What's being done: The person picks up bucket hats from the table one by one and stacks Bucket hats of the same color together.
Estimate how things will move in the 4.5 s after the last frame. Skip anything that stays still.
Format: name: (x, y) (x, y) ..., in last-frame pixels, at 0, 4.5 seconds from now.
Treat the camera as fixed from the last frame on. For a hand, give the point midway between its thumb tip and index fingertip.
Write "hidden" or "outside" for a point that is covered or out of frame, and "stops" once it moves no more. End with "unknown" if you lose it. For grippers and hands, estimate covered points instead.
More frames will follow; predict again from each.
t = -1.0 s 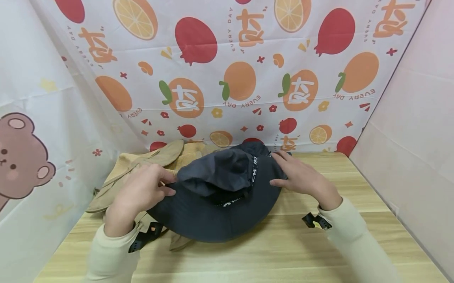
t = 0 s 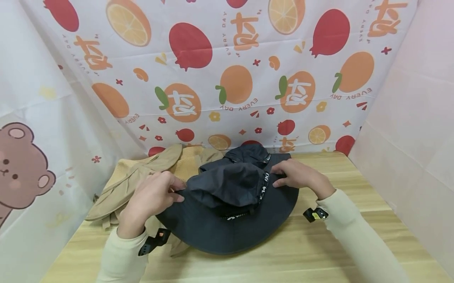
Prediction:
dark navy bucket hat: (228, 204) (322, 202)
left hand: (173, 198) (264, 190)

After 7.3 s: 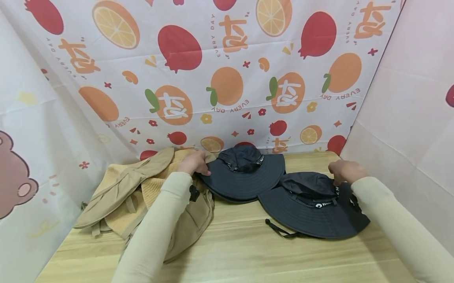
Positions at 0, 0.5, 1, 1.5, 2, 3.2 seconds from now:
dark navy bucket hat: (242, 170) (242, 163) (240, 155) (243, 156) (256, 164) (266, 171)
left hand: (195, 170) (198, 157) (196, 148) (196, 150) (199, 156) (202, 160)
right hand: (324, 180) (325, 180) (321, 176) (319, 173) (303, 159) (304, 168)

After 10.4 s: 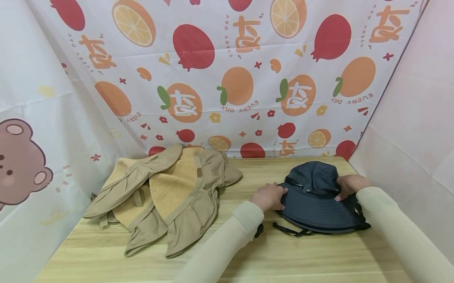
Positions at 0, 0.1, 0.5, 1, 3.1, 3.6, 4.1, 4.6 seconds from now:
dark navy bucket hat: (323, 230) (322, 227) (319, 220) (315, 214) hidden hidden hidden hidden
dark navy bucket hat: (317, 195) (316, 193) (314, 188) (312, 183) (311, 183) (314, 179) stops
left hand: (275, 199) (275, 198) (273, 192) (271, 188) (269, 208) (231, 204) (203, 207) (190, 211)

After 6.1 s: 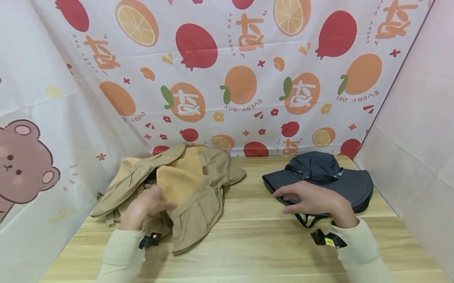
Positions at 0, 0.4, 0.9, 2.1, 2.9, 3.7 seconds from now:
tan bucket hat with yellow knit crown: (191, 192) (197, 188) (208, 193) (225, 201) (235, 188) (232, 194)
left hand: (156, 204) (161, 193) (158, 194) (173, 199) (185, 187) (183, 192)
right hand: (265, 205) (265, 206) (265, 201) (257, 187) (262, 174) (266, 190)

